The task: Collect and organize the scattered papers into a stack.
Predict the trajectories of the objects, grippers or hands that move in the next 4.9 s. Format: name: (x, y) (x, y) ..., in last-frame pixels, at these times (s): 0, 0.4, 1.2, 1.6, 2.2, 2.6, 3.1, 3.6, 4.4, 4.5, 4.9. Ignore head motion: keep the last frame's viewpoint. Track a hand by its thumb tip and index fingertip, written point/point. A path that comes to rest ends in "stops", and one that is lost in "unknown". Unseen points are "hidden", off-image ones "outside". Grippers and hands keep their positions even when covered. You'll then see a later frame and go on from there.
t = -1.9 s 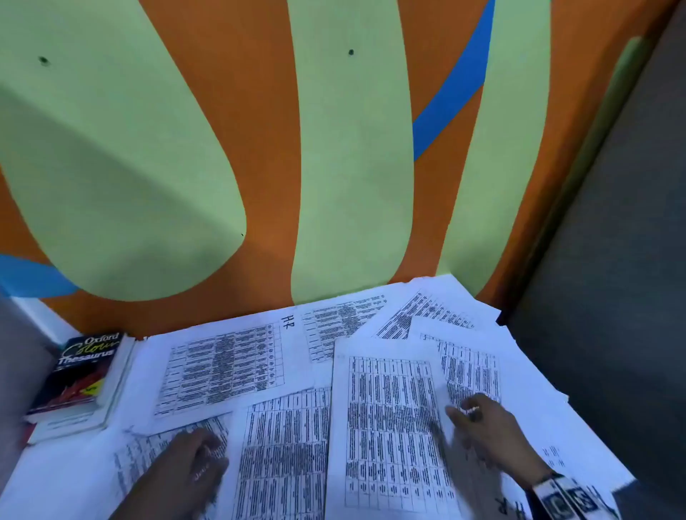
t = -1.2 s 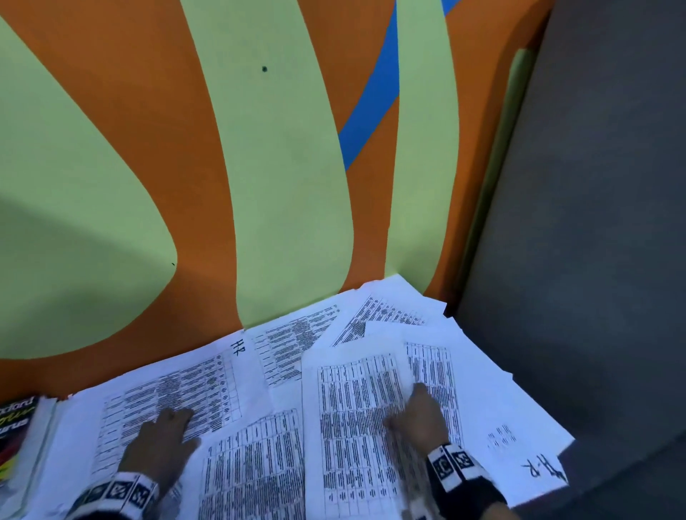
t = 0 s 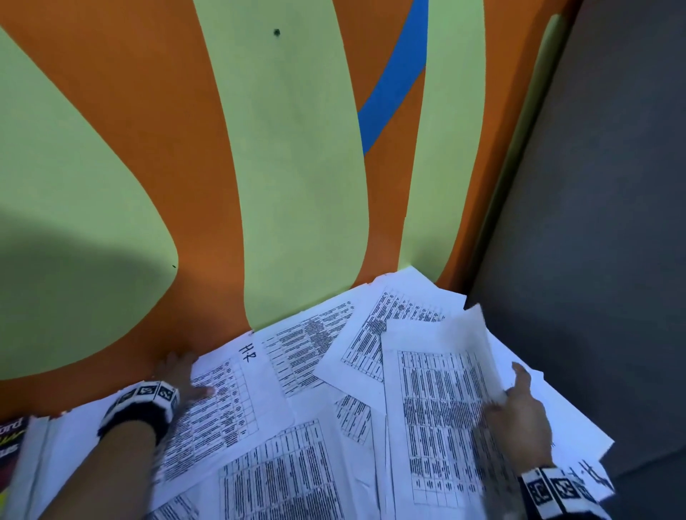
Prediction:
stack of printed papers: (443, 420) (500, 348) (388, 366) (427, 303) (331, 345) (293, 310) (284, 344) (283, 366) (76, 399) (17, 421) outside
printed sheet marked HR: (204, 418) (208, 418) (206, 404) (224, 378) hidden hidden hidden hidden hidden hidden hidden
printed table sheet: (281, 477) (281, 477) (281, 477) (281, 477) (281, 477) (281, 477) (281, 477) (281, 477) (274, 517) outside outside
left hand: (217, 392)/(195, 362) (216, 390)/(197, 364) (197, 343)/(190, 355) (188, 317)/(192, 314) (225, 305)/(254, 303) (254, 342)/(236, 348) (240, 355)/(217, 331) (256, 370)/(233, 365) (4, 450)/(22, 490) outside outside
right hand: (494, 409)/(508, 375) (560, 331)/(559, 334) (440, 352)/(437, 348) (463, 290)/(470, 270) (380, 312)/(372, 306) (345, 301)/(362, 255) (334, 301)/(341, 269) (329, 325)/(335, 290) (307, 457)/(339, 412) (296, 477)/(333, 411) (325, 457)/(331, 425)

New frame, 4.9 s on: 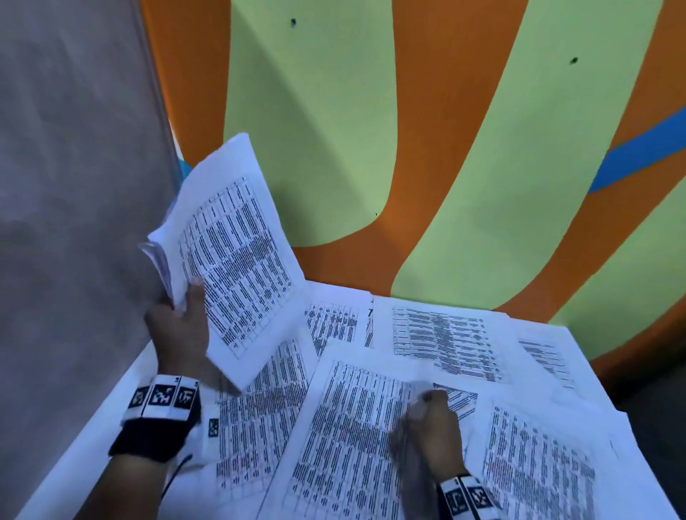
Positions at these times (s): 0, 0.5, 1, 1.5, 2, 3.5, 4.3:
stack of printed papers: (234, 263) (177, 261) (159, 256) (179, 257) (231, 254) (185, 282) (345, 346)
printed table sheet: (348, 440) (402, 378) (297, 401) (282, 404) (445, 351) (335, 347) (371, 344)
left hand: (197, 278)/(200, 284) (130, 276)/(135, 311) (106, 276)/(117, 288) (131, 271)/(142, 284) (186, 266)/(182, 298) (137, 286)/(141, 301) (298, 297)/(301, 292)
right hand: (410, 418)/(425, 400) (442, 340)/(448, 347) (336, 337)/(339, 343) (320, 367)/(333, 348) (445, 371)/(455, 380) (371, 316)/(371, 311) (413, 320)/(409, 323)

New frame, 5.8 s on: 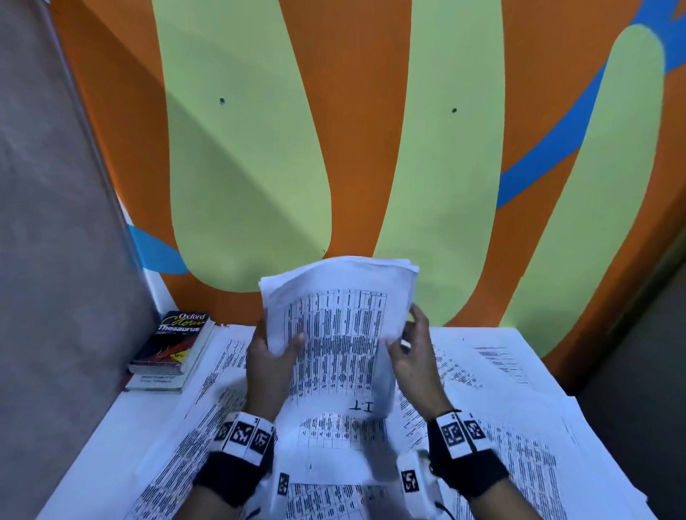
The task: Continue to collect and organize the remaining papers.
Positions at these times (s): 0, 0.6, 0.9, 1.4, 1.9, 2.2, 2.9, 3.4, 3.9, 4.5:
stack of printed papers: (338, 341) (341, 334) (339, 335) (326, 320) (288, 308) (233, 306) (153, 334) (94, 347) (92, 359) (161, 329)
printed table sheet: (520, 466) (520, 466) (520, 466) (501, 499) (494, 409) (363, 390) (373, 349) (258, 443) (231, 451) (432, 397)
left hand: (307, 330)/(289, 326) (313, 339)/(304, 338) (314, 338)/(297, 366) (310, 327)/(302, 338) (269, 316)/(258, 316) (212, 318)/(206, 332) (124, 352)/(115, 361) (55, 369)/(46, 386) (50, 377)/(43, 390) (132, 350)/(126, 362)
right hand: (388, 335)/(401, 305) (388, 330)/(396, 314) (419, 387)/(438, 364) (514, 489)/(591, 474) (547, 387)/(547, 389) (404, 365)/(411, 376) (402, 337)/(417, 344) (300, 420)/(303, 429) (279, 422)/(286, 420) (468, 406)/(472, 416)

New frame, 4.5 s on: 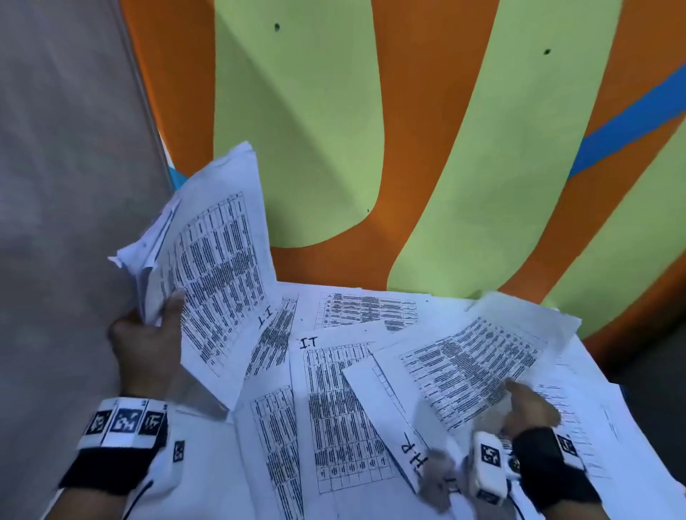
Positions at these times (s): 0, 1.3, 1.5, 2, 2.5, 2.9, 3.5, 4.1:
stack of printed papers: (209, 277) (418, 333) (426, 303) (414, 322) (416, 329) (423, 315) (400, 298) (333, 277)
printed table sheet: (472, 370) (449, 337) hidden hidden hidden hidden hidden hidden
printed sheet marked IT: hidden hidden hidden hidden hidden (604, 411) (604, 411) (515, 423)
left hand: (184, 294)/(176, 306) (382, 316)/(372, 302) (386, 298)/(371, 292) (368, 301)/(355, 298) (374, 301)/(355, 278) (367, 279)/(372, 269) (354, 295)/(350, 291) (300, 290)/(300, 290)
right hand: (508, 382)/(512, 392) (471, 318)/(461, 312) (480, 292)/(498, 270) (476, 308)/(488, 275) (485, 275)/(504, 223) (499, 275)/(506, 259) (451, 302)/(456, 289) (504, 395)/(488, 368)

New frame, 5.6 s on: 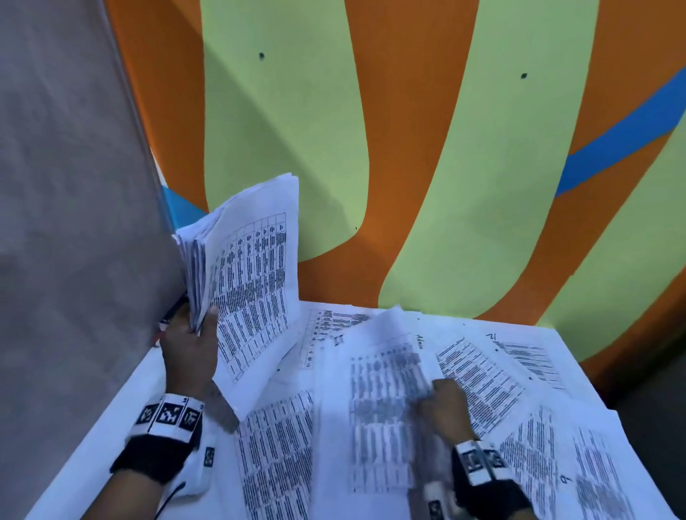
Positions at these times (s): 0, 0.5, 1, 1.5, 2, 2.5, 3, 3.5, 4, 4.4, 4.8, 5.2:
stack of printed papers: (247, 289) (239, 294) (222, 285) (214, 292) (265, 292) (375, 353) (405, 306) (408, 323) (408, 333) (413, 322) stops
printed sheet marked IT: (381, 418) (426, 411) (379, 376) (366, 354) (427, 264) (419, 348) hidden hidden hidden hidden hidden hidden
left hand: (213, 308)/(208, 302) (206, 310)/(200, 306) (187, 303)/(183, 306) (179, 307)/(176, 305) (239, 298)/(233, 313) (319, 314)/(330, 317) (356, 321)/(352, 318) (352, 298)/(350, 313) (368, 304)/(348, 279) (356, 287)/(360, 290) (356, 297)/(352, 293) (354, 307)/(349, 313)
right hand: (421, 407)/(428, 410) (464, 400)/(471, 392) (381, 383)/(384, 388) (395, 356)/(410, 361) (473, 274)/(490, 252) (455, 339)/(450, 327) (462, 298)/(468, 288) (457, 313)/(458, 300) (470, 286)/(484, 244) (464, 299)/(473, 282) (463, 312)/(472, 302) (460, 324)/(467, 315)

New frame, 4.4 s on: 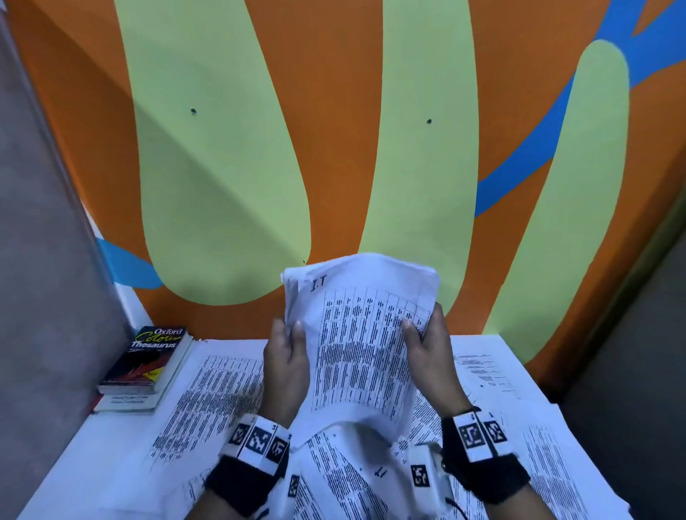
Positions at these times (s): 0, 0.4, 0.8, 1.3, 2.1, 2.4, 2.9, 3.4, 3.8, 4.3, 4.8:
stack of printed papers: (359, 348) (361, 352) (358, 353) (329, 350) (225, 321) (189, 319) (169, 332) (199, 322) (226, 330) (216, 330) (199, 337)
hole-punched printed sheet marked IT: (436, 414) (436, 414) (436, 414) (414, 419) (421, 400) (363, 435) (259, 500) (439, 427) (466, 462) (425, 409) (339, 467)
left hand: (302, 321)/(306, 323) (303, 331)/(299, 328) (303, 341)/(297, 348) (292, 346)/(285, 342) (193, 337)/(187, 340) (154, 333)/(148, 340) (134, 347)/(136, 347) (163, 333)/(156, 339) (193, 340)/(185, 338) (181, 344)/(174, 358) (166, 352)/(157, 354)
right hand: (403, 320)/(410, 303) (405, 332)/(413, 321) (403, 344)/(409, 335) (418, 397)/(433, 391) (458, 401)/(460, 416) (393, 403)/(393, 411) (304, 473)/(307, 472) (473, 445)/(486, 459) (519, 469)/(523, 471) (464, 414)/(480, 424) (388, 451)/(400, 438)

